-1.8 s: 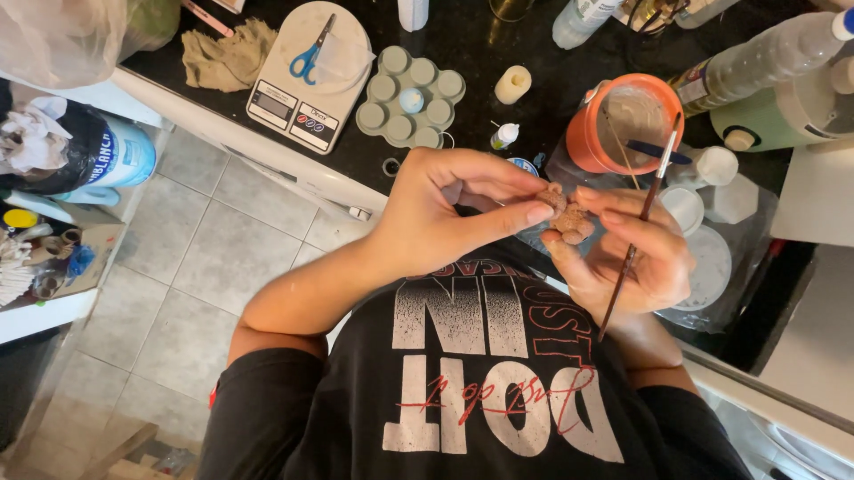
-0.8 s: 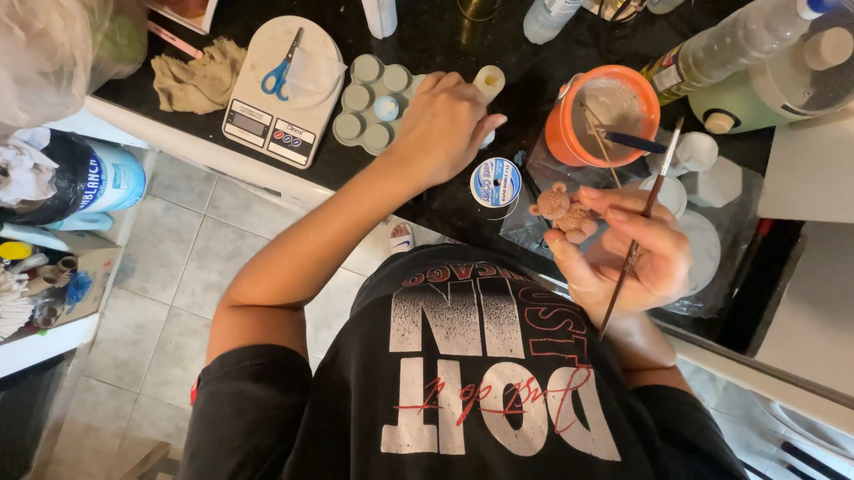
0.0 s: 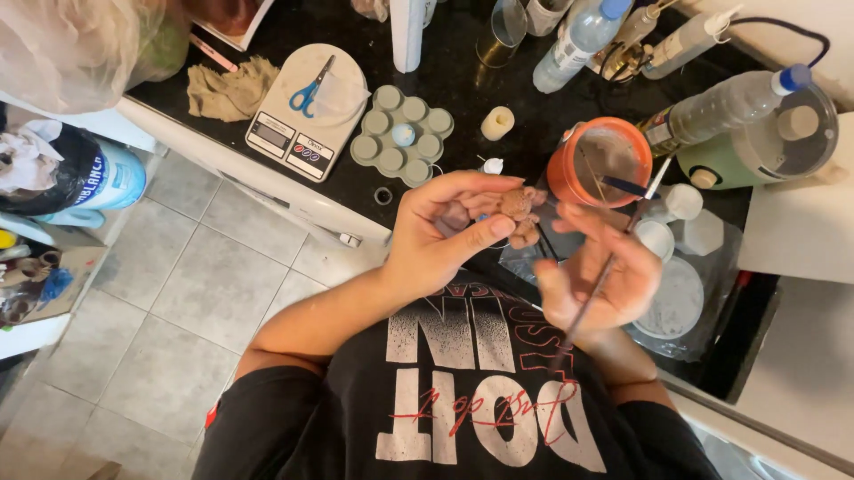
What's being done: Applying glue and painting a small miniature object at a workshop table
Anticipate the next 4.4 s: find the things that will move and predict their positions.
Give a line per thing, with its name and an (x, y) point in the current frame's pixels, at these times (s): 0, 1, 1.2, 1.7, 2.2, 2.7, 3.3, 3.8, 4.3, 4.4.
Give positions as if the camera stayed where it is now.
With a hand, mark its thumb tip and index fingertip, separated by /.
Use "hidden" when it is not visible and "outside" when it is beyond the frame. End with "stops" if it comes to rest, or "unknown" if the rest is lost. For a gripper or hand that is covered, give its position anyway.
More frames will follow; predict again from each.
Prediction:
small brown teddy bear figurine: (518, 216) (536, 267) stops
long thin dark red paintbrush: (610, 264) (721, 320) (714, 336) (708, 345) (708, 339) (704, 338) stops
left hand: (516, 228)/(520, 180) (523, 287)/(538, 237) (529, 287)/(536, 236) stops
right hand: (550, 264)/(613, 233) (633, 304)/(645, 296) (619, 305)/(639, 306) (614, 304)/(630, 311) (623, 303)/(635, 304) (617, 301)/(630, 302) (612, 302)/(627, 301) stops

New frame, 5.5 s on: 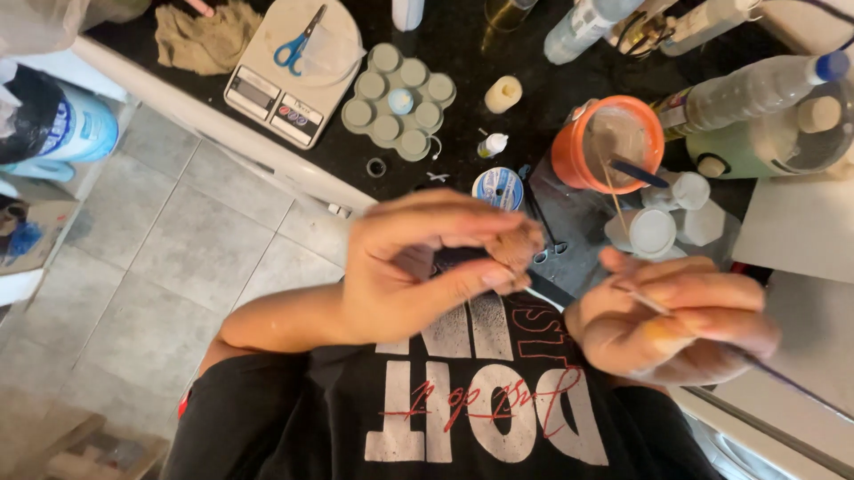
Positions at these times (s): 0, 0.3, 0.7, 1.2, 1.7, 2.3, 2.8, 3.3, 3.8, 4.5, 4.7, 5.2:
small brown teddy bear figurine: (514, 253) (329, 200) (303, 215) (299, 221) (309, 214) (431, 262) (514, 296) (502, 288) stops
long thin dark red paintbrush: (741, 352) (601, 204) (408, 133) (386, 146) (389, 138) (620, 219) (819, 379) (842, 379) (821, 373) (814, 375) stops
left hand: (502, 278)/(506, 219) (332, 215)/(316, 173) (301, 224)/(287, 197) (294, 225)/(290, 204) (321, 235)/(299, 198) (441, 323)/(416, 218) (514, 363)/(510, 243) (506, 349)/(504, 235) (504, 351)/(502, 233) (504, 356)/(503, 236) stops
right hand: (668, 304)/(684, 302) (529, 186)/(526, 185) (386, 156)/(383, 153) (377, 163)/(374, 161) (377, 158)/(376, 157) (541, 241)/(543, 227) (644, 336)/(659, 319) (607, 317)/(620, 311) (598, 316)/(619, 312) (594, 321)/(611, 314) stops

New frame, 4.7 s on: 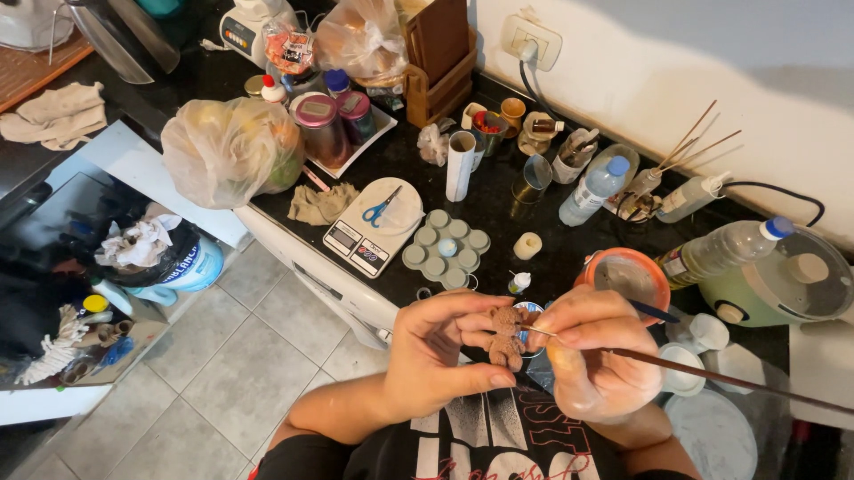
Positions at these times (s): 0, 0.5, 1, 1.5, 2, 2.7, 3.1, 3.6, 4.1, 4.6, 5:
small brown teddy bear figurine: (506, 336) (507, 338) (509, 339) (517, 251) (521, 239) (522, 242) (527, 261) stops
long thin dark red paintbrush: (689, 368) (687, 370) (689, 373) (707, 247) (722, 254) (722, 259) (721, 325) (707, 346) (719, 300) (707, 278) (702, 275)
left hand: (509, 386)/(506, 302) (509, 387)/(506, 303) (512, 389)/(509, 304) (521, 293)/(514, 224) (520, 282)/(513, 213) (523, 285)/(514, 216) (535, 308)/(529, 232) (538, 316)/(532, 243) (546, 300)/(529, 234) (548, 292)/(521, 228) (551, 293)/(524, 229)
right hand: (557, 343)/(569, 339) (559, 344)/(570, 341) (564, 345)/(575, 342) (580, 239)/(592, 243) (574, 230)/(588, 234) (575, 233)/(587, 236) (583, 274)/(597, 280) (577, 287)/(592, 298) (597, 268)/(609, 273) (588, 253)/(600, 261) (583, 251)/(595, 258)

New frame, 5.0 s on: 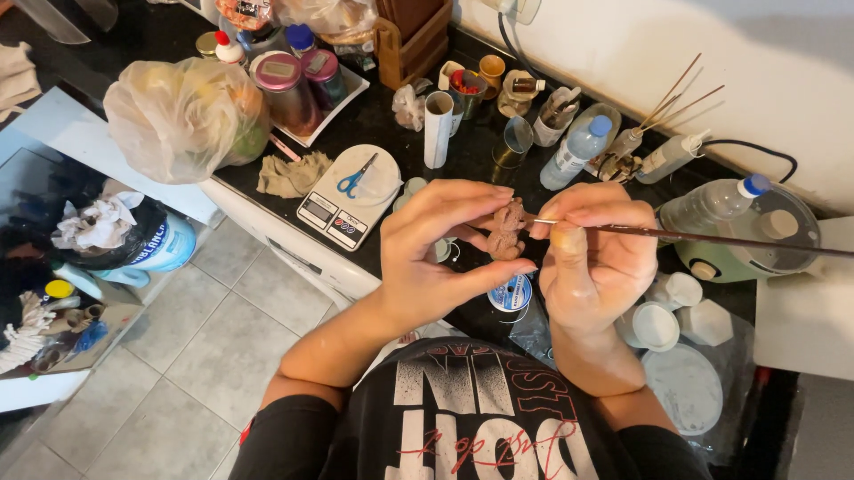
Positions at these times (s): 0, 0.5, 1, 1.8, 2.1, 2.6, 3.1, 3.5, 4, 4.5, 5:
small brown teddy bear figurine: (506, 231) (507, 229) (507, 229) (507, 233) (505, 232) (505, 234) (503, 236) (497, 238) (502, 244) stops
long thin dark red paintbrush: (689, 237) (686, 239) (685, 239) (685, 234) (682, 232) (680, 230) (677, 228) (687, 299) (650, 335) (630, 344) (624, 343)
left hand: (533, 262)/(504, 194) (532, 263)/(505, 194) (531, 261)/(505, 193) (525, 272)/(509, 198) (524, 269)/(507, 197) (524, 271)/(505, 199) (524, 272)/(503, 201) (526, 269)/(498, 206) (529, 268)/(492, 219) (523, 268)/(490, 229) (519, 266)/(490, 228)
right hand: (566, 216)/(579, 223) (566, 216)/(577, 224) (566, 217)/(578, 224) (566, 229)/(587, 229) (564, 227)/(584, 230) (562, 228)/(581, 228) (566, 231)/(586, 231) (589, 257)/(595, 255) (542, 270)/(567, 270) (533, 273)/(555, 274) (528, 271)/(551, 272)

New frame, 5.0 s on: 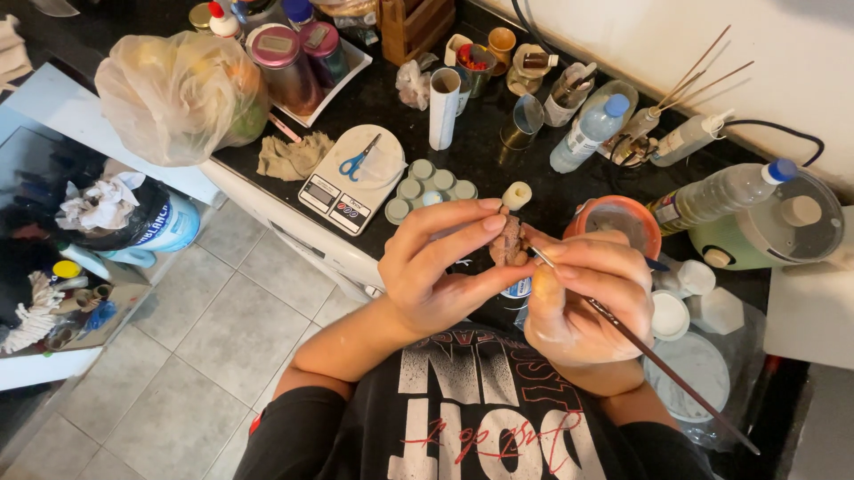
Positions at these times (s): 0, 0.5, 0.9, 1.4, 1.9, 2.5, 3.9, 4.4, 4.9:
long thin dark red paintbrush: (642, 347) (640, 345) (640, 344) (640, 347) (650, 346) (622, 357) (623, 350) (624, 350) (689, 331)
left hand: (529, 261)/(499, 221) (528, 261)/(496, 222) (530, 260)/(497, 220) (530, 262)/(496, 220) (531, 267)/(494, 216) (528, 280)/(500, 199) (527, 278)/(501, 201) (529, 280)/(502, 202) (529, 284)/(507, 204)
right hand: (539, 266)/(564, 267) (539, 265)/(563, 266) (539, 266)/(563, 267) (538, 265)/(561, 268) (560, 265)/(586, 269) (532, 267)/(559, 274) (531, 268)/(557, 269) (534, 269)/(561, 272) (555, 263)/(580, 268)

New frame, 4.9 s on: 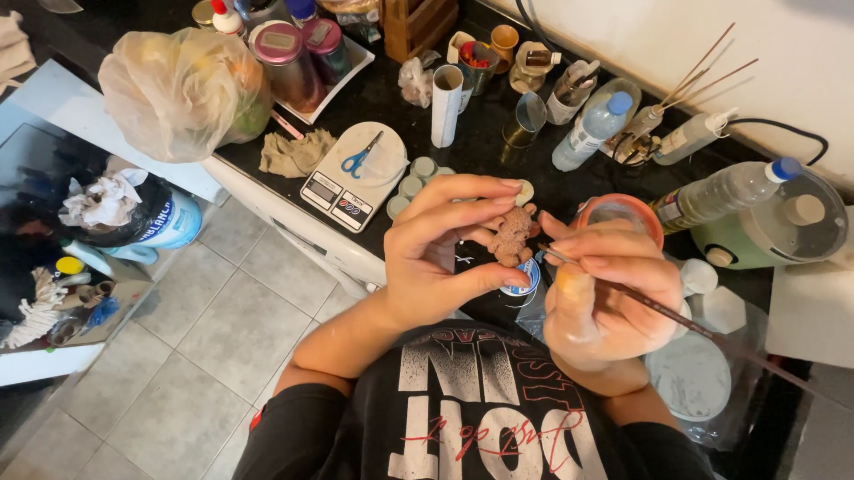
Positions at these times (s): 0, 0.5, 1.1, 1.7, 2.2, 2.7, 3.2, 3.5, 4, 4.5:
small brown teddy bear figurine: (514, 235) (511, 238) (511, 239) (511, 239) (504, 240) (501, 244) (501, 242) (500, 220) (495, 198) (494, 216)
long thin dark red paintbrush: (694, 328) (688, 325) (687, 328) (689, 329) (702, 353) (683, 335) (688, 342) (688, 338) (697, 341) (648, 286)
left hand: (533, 281)/(511, 200) (533, 284)/(510, 204) (531, 285)/(508, 205) (531, 284)/(508, 203) (505, 285)/(497, 208) (503, 290)/(502, 211) (503, 290)/(501, 208) (504, 262)/(494, 187) (498, 240)/(483, 170) (500, 261)/(488, 185)
right hand: (559, 259)/(584, 265) (555, 256)/(581, 263) (554, 253)/(579, 262) (556, 256)/(581, 264) (645, 291)/(661, 298) (606, 265)/(632, 279) (605, 268)/(626, 279) (613, 265)/(633, 278) (614, 269)/(639, 281) (602, 255)/(630, 263)

